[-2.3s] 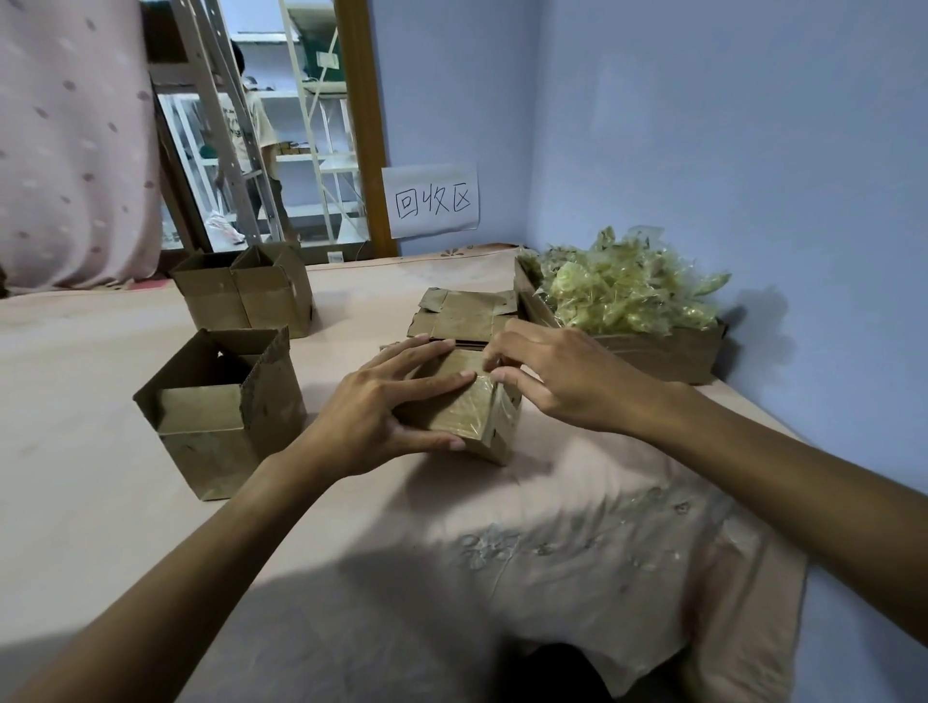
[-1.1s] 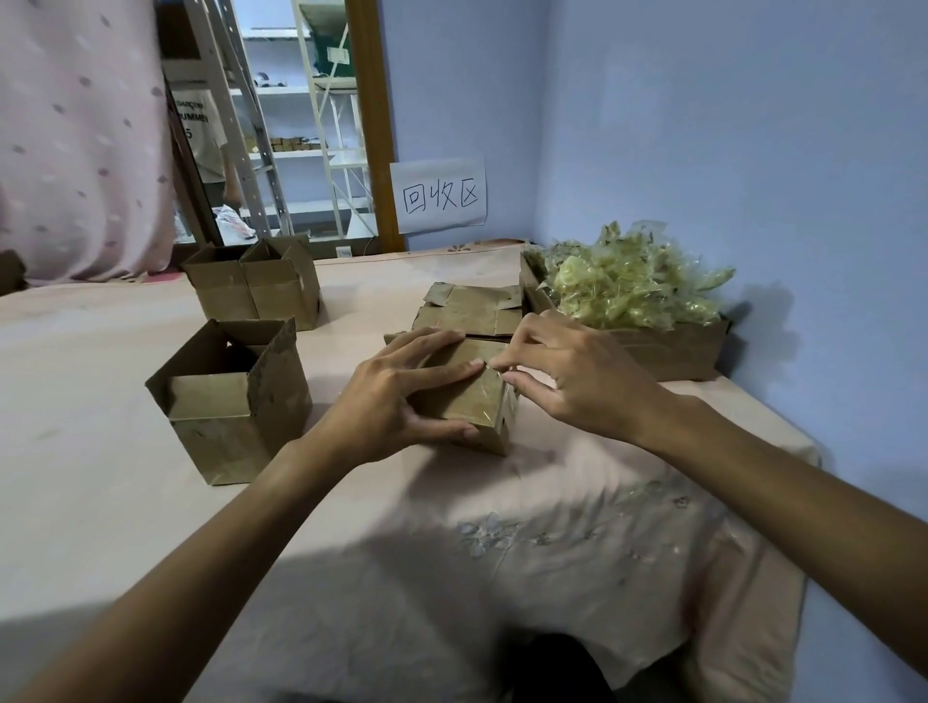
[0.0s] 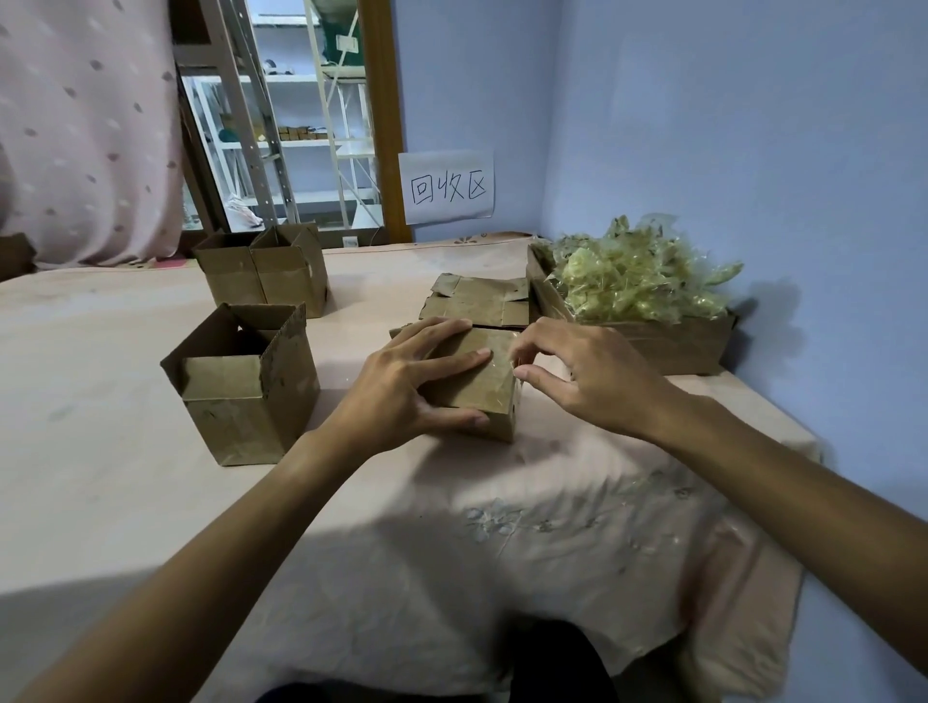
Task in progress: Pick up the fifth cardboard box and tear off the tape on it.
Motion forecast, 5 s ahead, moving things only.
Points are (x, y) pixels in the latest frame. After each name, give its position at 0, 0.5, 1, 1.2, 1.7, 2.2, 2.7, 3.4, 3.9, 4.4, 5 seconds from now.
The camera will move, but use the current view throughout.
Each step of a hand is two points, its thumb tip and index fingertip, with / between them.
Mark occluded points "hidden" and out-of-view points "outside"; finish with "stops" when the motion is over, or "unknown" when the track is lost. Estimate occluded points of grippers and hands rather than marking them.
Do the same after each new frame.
strip of clear tape: (508, 380) (508, 382) (511, 377) (509, 376) (514, 374) (514, 370) (512, 371) (520, 370) (527, 372) stops
right hand: (518, 366)/(511, 355) (511, 372)/(516, 370) (519, 376)/(517, 364) (514, 389)/(499, 373) (513, 386)/(521, 385) (522, 392)/(521, 381) (520, 388)/(521, 379) (526, 396)/(534, 381) (542, 386)/(537, 373) (549, 386)/(547, 382) (542, 395)/(542, 390)

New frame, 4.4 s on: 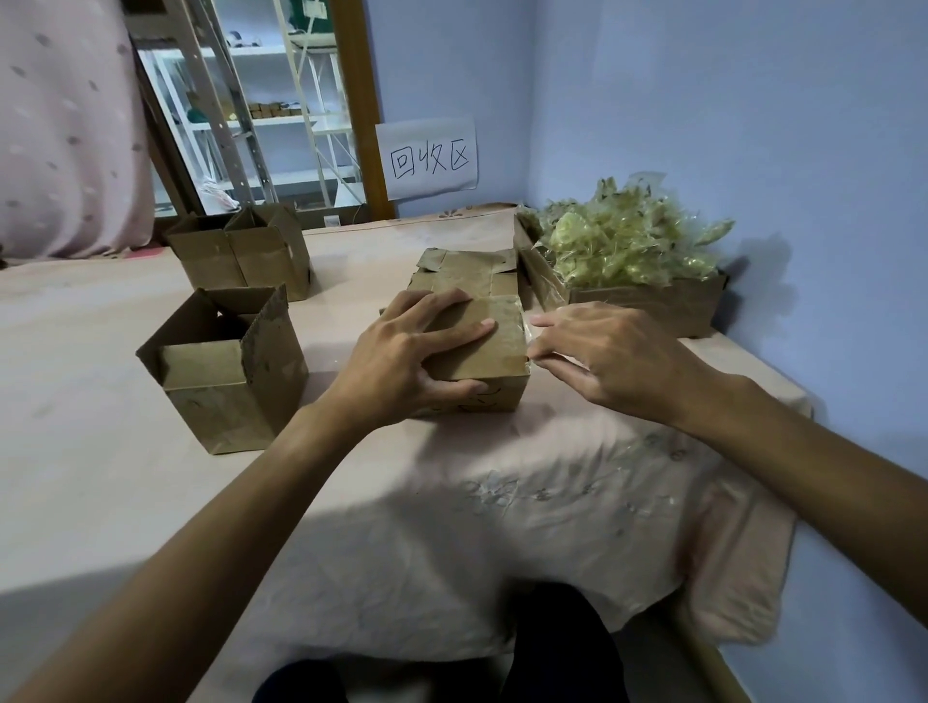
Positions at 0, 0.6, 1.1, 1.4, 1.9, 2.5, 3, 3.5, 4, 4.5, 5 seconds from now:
small taped cardboard box: (465, 354) (466, 355) (465, 356) (463, 354) (466, 355) (463, 353) (467, 354) (467, 351) (467, 347) (452, 337) (452, 337)
strip of clear tape: (526, 338) (522, 344) (519, 348) (519, 348) (522, 351) (518, 349) (520, 347) (523, 336) (521, 320) (507, 306) (516, 305)
left hand: (483, 381)/(487, 319) (487, 379)/(487, 319) (486, 388)/(487, 324) (485, 383)/(484, 321) (490, 385)/(488, 322) (485, 384)/(484, 322) (491, 379)/(489, 315) (489, 369)/(488, 307) (487, 359)/(485, 300) (473, 341)/(484, 289) (476, 328)/(490, 285)
right hand: (539, 355)/(537, 352) (533, 365)/(532, 360) (522, 380)/(529, 369) (528, 378)/(522, 360) (532, 376)/(534, 367) (533, 374)/(520, 357) (529, 372)/(528, 372) (532, 378)/(532, 362) (519, 338)/(535, 353) (503, 330)/(523, 334) (518, 330)/(524, 312)

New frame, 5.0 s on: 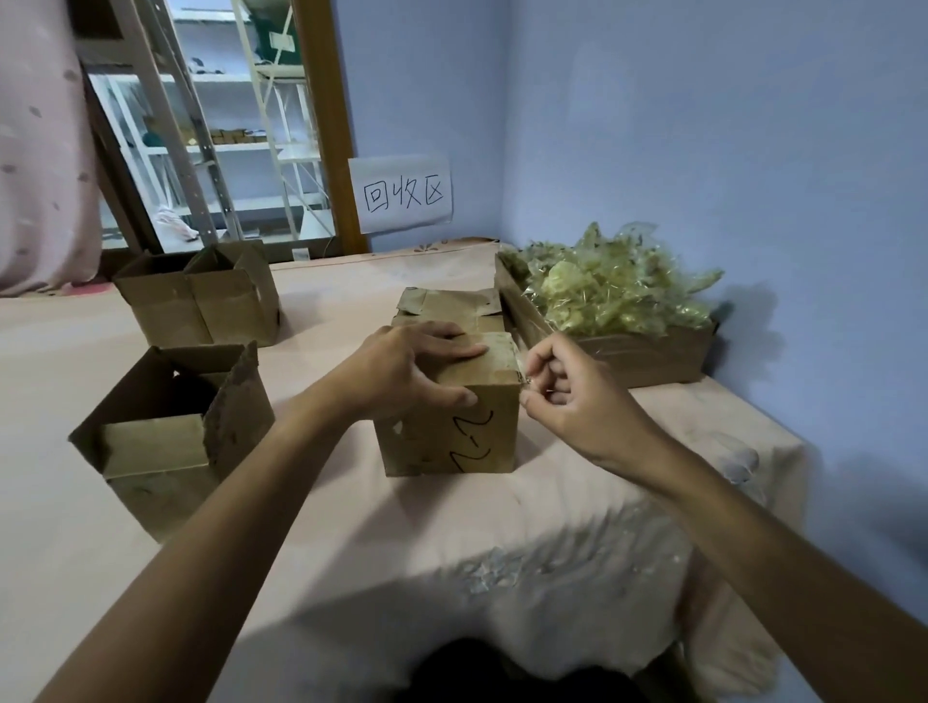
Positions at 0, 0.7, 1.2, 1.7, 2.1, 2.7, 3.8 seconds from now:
small taped cardboard box: (450, 404) (454, 414) (460, 409) (456, 406) (457, 414) (456, 428) (481, 433)
strip of clear tape: (519, 368) (524, 403) (515, 394) (510, 395) (508, 397) (508, 424) (539, 431)
left hand: (478, 396)/(489, 344) (491, 427)/(496, 358) (497, 440)/(491, 363) (493, 440)/(485, 362) (499, 465)/(477, 363) (495, 490)/(466, 377) (524, 499)/(499, 378)
right hand: (522, 393)/(530, 377) (539, 419)/(543, 396) (522, 389)/(544, 379) (545, 397)/(526, 390) (506, 360)/(516, 361) (515, 396)/(498, 384) (540, 397)/(536, 388)

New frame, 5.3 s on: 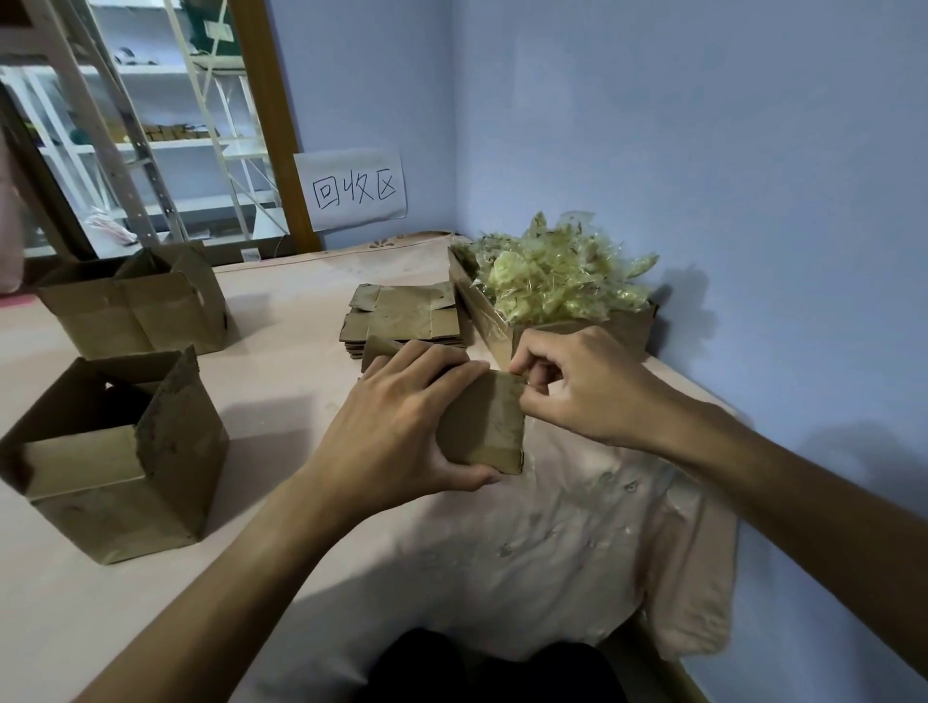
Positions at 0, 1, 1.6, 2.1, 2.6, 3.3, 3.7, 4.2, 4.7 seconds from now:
small taped cardboard box: (455, 416) (460, 410) (457, 409) (455, 411) (459, 410) (463, 407) (459, 410) (453, 416) (406, 443)
strip of clear tape: (516, 413) (516, 410) (511, 404) (512, 409) (515, 408) (516, 405) (514, 408) (512, 412) (469, 437)
left hand: (501, 476)/(481, 364) (496, 468)/(481, 359) (493, 462)/(474, 356) (493, 466)/(473, 358) (493, 464)/(474, 358) (498, 462)/(477, 357) (494, 464)/(472, 359) (491, 469)/(467, 362) (449, 497)/(418, 391)
right hand: (524, 392)/(515, 380) (527, 376)/(531, 364) (537, 370)/(540, 384) (520, 373)/(527, 372) (522, 369)/(526, 364) (529, 369)/(533, 367) (519, 368)/(524, 366) (518, 365)/(519, 371) (467, 393)/(473, 404)

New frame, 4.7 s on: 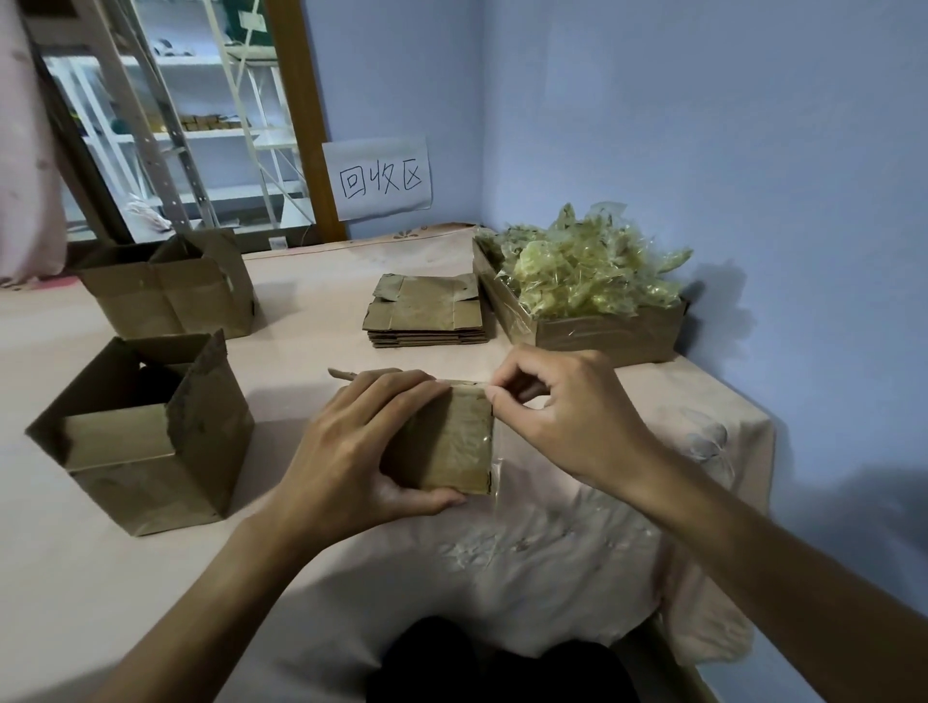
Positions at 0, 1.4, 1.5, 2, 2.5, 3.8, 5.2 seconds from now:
small taped cardboard box: (426, 433) (422, 414) (426, 413) (420, 394) (426, 391) stops
strip of clear tape: (490, 431) (495, 399) (498, 400) (486, 399) (487, 391) (476, 386) (485, 395)
left hand: (469, 489)/(440, 382) (461, 463)/(424, 366) (465, 462)/(429, 364) (460, 447)/(429, 350) (466, 437)/(439, 341) stops
right hand: (490, 386)/(496, 397) (512, 400)/(508, 409) (515, 403)/(514, 412) (503, 408)/(512, 381) (494, 372)/(500, 367) (485, 377)/(482, 375) (475, 395)/(492, 389)

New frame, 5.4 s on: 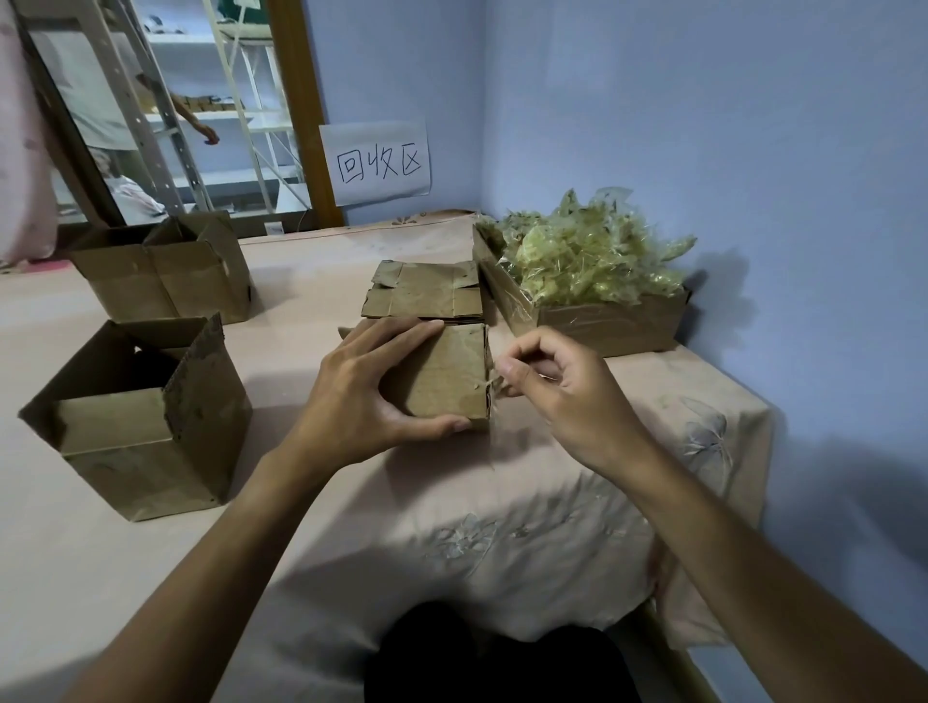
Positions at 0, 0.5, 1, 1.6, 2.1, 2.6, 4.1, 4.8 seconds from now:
small taped cardboard box: (425, 375) (421, 377) (420, 377) (417, 375) (376, 382) (348, 401) (377, 400) (379, 400)
strip of clear tape: (493, 383) (492, 378) (489, 384) (477, 378) (393, 377) (340, 407) (357, 439) (361, 440)
left hand: (465, 419)/(439, 324) (459, 424)/(431, 329) (461, 423)/(429, 331) (448, 419)/(420, 325) (381, 395)/(351, 335) (319, 431)/(306, 394) (325, 409)/(341, 383) (321, 404)/(341, 383)
right hand: (500, 361)/(501, 367) (500, 356)/(492, 333) (502, 381)/(497, 373) (492, 366)/(486, 369) (404, 362)/(397, 361) (347, 393)/(334, 397) (358, 426)/(346, 417) (368, 418)/(331, 417)

